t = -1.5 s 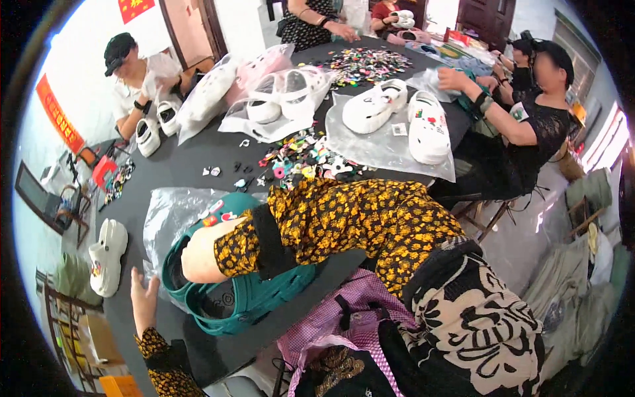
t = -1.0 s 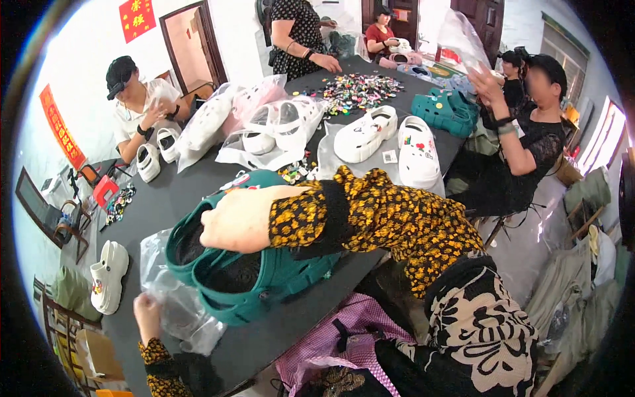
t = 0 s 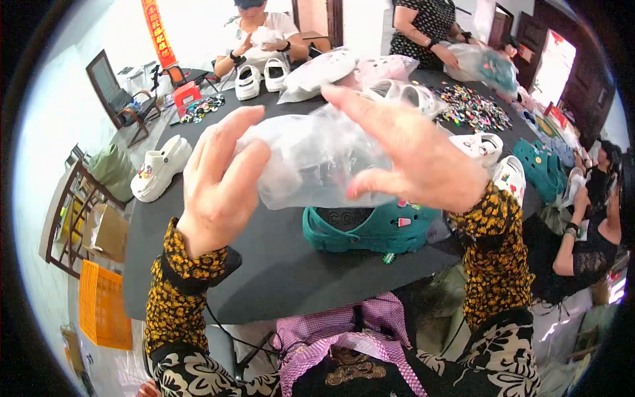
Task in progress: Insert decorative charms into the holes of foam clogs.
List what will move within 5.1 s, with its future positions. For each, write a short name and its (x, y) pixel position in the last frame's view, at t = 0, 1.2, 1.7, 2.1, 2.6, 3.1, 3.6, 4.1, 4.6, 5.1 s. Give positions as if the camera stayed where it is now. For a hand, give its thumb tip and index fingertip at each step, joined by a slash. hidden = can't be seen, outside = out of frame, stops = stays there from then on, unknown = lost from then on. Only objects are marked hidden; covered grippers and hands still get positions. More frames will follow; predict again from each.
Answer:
pair of teal clogs: (367, 223) (367, 223) (367, 223) (367, 223) (410, 190) (414, 187) (415, 189) (401, 196) (389, 198) (470, 203)
clear plastic bag: (313, 161) (344, 218) (356, 176) (338, 186) (347, 181) (359, 195) (351, 195) (351, 195) (341, 198) (464, 180)
left hand: (248, 160)/(257, 145) (322, 216)/(314, 169) (315, 230)/(308, 165) (300, 222)/(315, 199) (339, 202)/(348, 189) (358, 206)/(369, 203) (272, 207)/(283, 199) (252, 191)/(262, 192) (240, 193)/(249, 196) (239, 196)/(247, 199)
right hand: (356, 181)/(336, 84) (337, 224)/(315, 198) (344, 243)/(335, 204) (359, 261)/(350, 240) (400, 219)/(408, 192) (398, 221)/(406, 194) (391, 240)/(382, 214) (377, 198)/(370, 172) (366, 190)/(362, 179) (477, 187)/(472, 180)

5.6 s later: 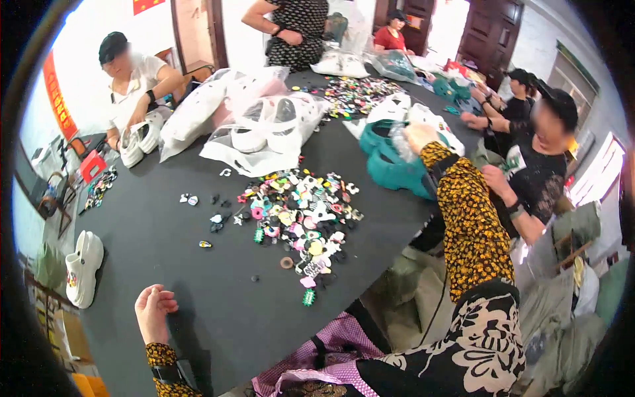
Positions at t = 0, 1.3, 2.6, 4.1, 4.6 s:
pair of teal clogs: (399, 159) (384, 172) stops
clear plastic bag: (403, 141) (407, 127) stops
clear zip bag with handle: (263, 134) (256, 135) (207, 253) (216, 258) (236, 260)
white clog with pink heart charm: (286, 121) (279, 130) (180, 226) (174, 222) (199, 232)
white clog with red lips charm: (250, 127) (243, 134) (194, 271) (213, 274) (256, 291)
left hand: (153, 286)/(160, 288) (162, 288)/(170, 288) (142, 281)/(149, 277) (143, 280)/(146, 273) (153, 272)/(162, 272)
right hand: (410, 137)/(412, 138) (282, 117)/(287, 115) (250, 150)/(246, 149) (253, 220)/(238, 221) (306, 222)/(290, 225)

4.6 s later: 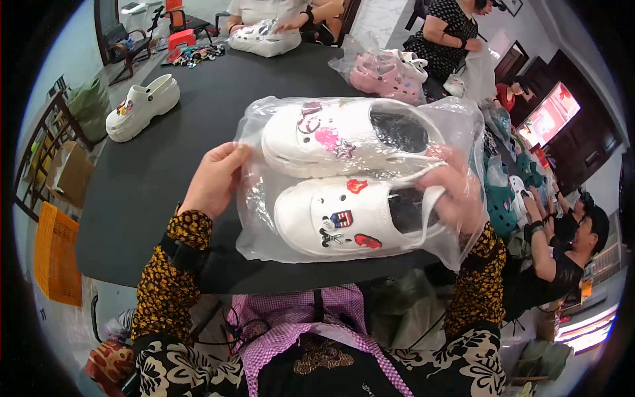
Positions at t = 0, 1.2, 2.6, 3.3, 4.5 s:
clear zip bag with handle: (357, 181) (239, 172) (225, 150) stops
white clog with pink heart charm: (347, 137) (434, 138) (331, 201) (283, 191) (293, 218)
white clog with red lips charm: (355, 215) (412, 171) (268, 181) (285, 158) (285, 158)
left hand: (247, 145)/(255, 151) (153, 131)/(146, 113) (301, 191)/(294, 163) (245, 158)/(262, 147) (272, 200)/(268, 195)
right hand: (428, 187)/(425, 180) (476, 172)/(474, 165) (346, 256)/(354, 226) (387, 256)/(388, 238) (418, 171)/(413, 162)

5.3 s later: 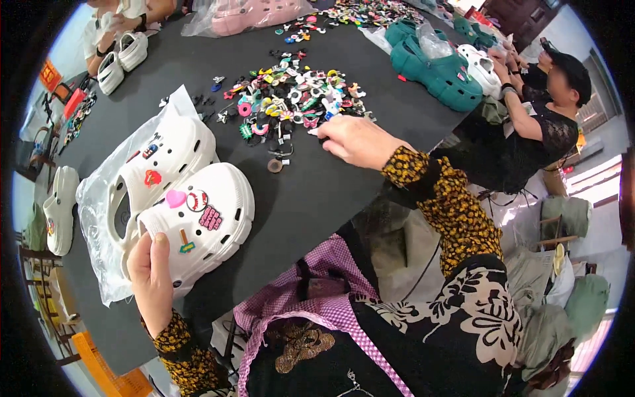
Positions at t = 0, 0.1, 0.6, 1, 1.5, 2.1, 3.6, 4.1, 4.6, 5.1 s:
round red charm: hidden hidden hidden hidden hidden (328, 82) (261, 159) (214, 198) (203, 221) (207, 226)
left hand: (157, 235)/(166, 239) (158, 234)/(165, 243) (159, 233)/(163, 248) (159, 234)/(166, 240) (160, 235)/(161, 251) (161, 233)/(161, 254) (172, 232)/(173, 252) (173, 231)/(175, 250) (167, 226)/(179, 220) (170, 224)/(181, 216)
right hand: (328, 147)/(324, 136) (326, 115)/(321, 106) (370, 105)/(362, 99) (334, 104)/(321, 94) (318, 95)/(310, 88) (327, 82)/(324, 77) (274, 146)/(264, 143) (234, 194)/(219, 188) (220, 230)/(216, 219) (226, 230)/(216, 219)

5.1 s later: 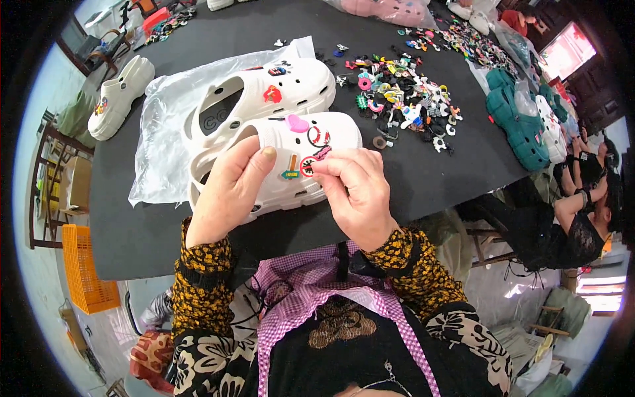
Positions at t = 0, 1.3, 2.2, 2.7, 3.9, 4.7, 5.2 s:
small orange charm: hidden hidden hidden hidden (378, 75) (290, 91) (287, 93)
left hand: (271, 150)/(277, 148) (267, 152)/(264, 159) (224, 136)/(233, 131) (196, 84)/(206, 84) (247, 105)/(251, 121) (256, 103)/(266, 99) (258, 105)/(265, 99)
right hand: (320, 178)/(321, 164) (319, 196)/(306, 167) (413, 133)/(397, 119) (463, 103)/(457, 98) (386, 81)/(385, 70) (294, 94)/(298, 82) (297, 98)/(294, 89)

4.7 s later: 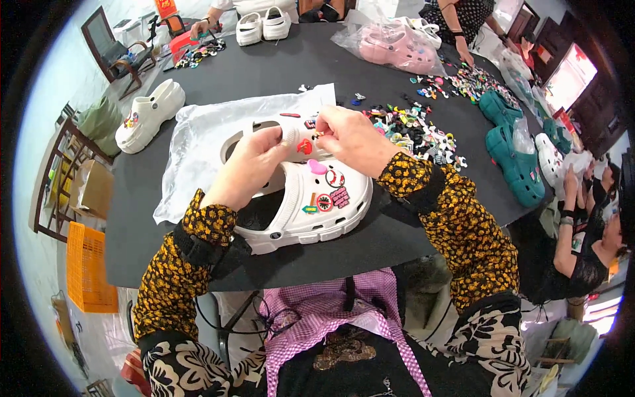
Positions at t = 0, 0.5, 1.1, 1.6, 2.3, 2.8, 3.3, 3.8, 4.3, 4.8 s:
clear zip bag with handle: (218, 144) (218, 144) (218, 144) (218, 144) (218, 144) (218, 144) (218, 144) (218, 144) (226, 151) (205, 157)
white clog with pink heart charm: (303, 203) (303, 203) (303, 203) (303, 203) (303, 203) (303, 203) (303, 203) (303, 203) (292, 208) (318, 206)
white clog with red lips charm: (290, 139) (287, 139) (288, 141) (289, 143) (289, 140) (286, 139) (288, 142) (279, 144) (266, 147) (310, 135)
left hand: (289, 145)/(297, 141) (292, 147)/(296, 141) (293, 149)/(290, 140) (289, 151)/(290, 145) (291, 150)/(290, 138) (288, 150)/(289, 136) (292, 151)/(291, 141) (244, 134)/(250, 114) (177, 180)/(167, 185) (143, 175)/(143, 162)
right hand: (321, 139)/(324, 129) (323, 143)/(320, 135) (335, 158)/(316, 151) (337, 159)/(315, 155) (343, 145)/(317, 144) (341, 149)/(327, 153) (332, 156)/(319, 156) (329, 138)/(312, 138) (278, 183)/(265, 160) (331, 149)/(316, 146)

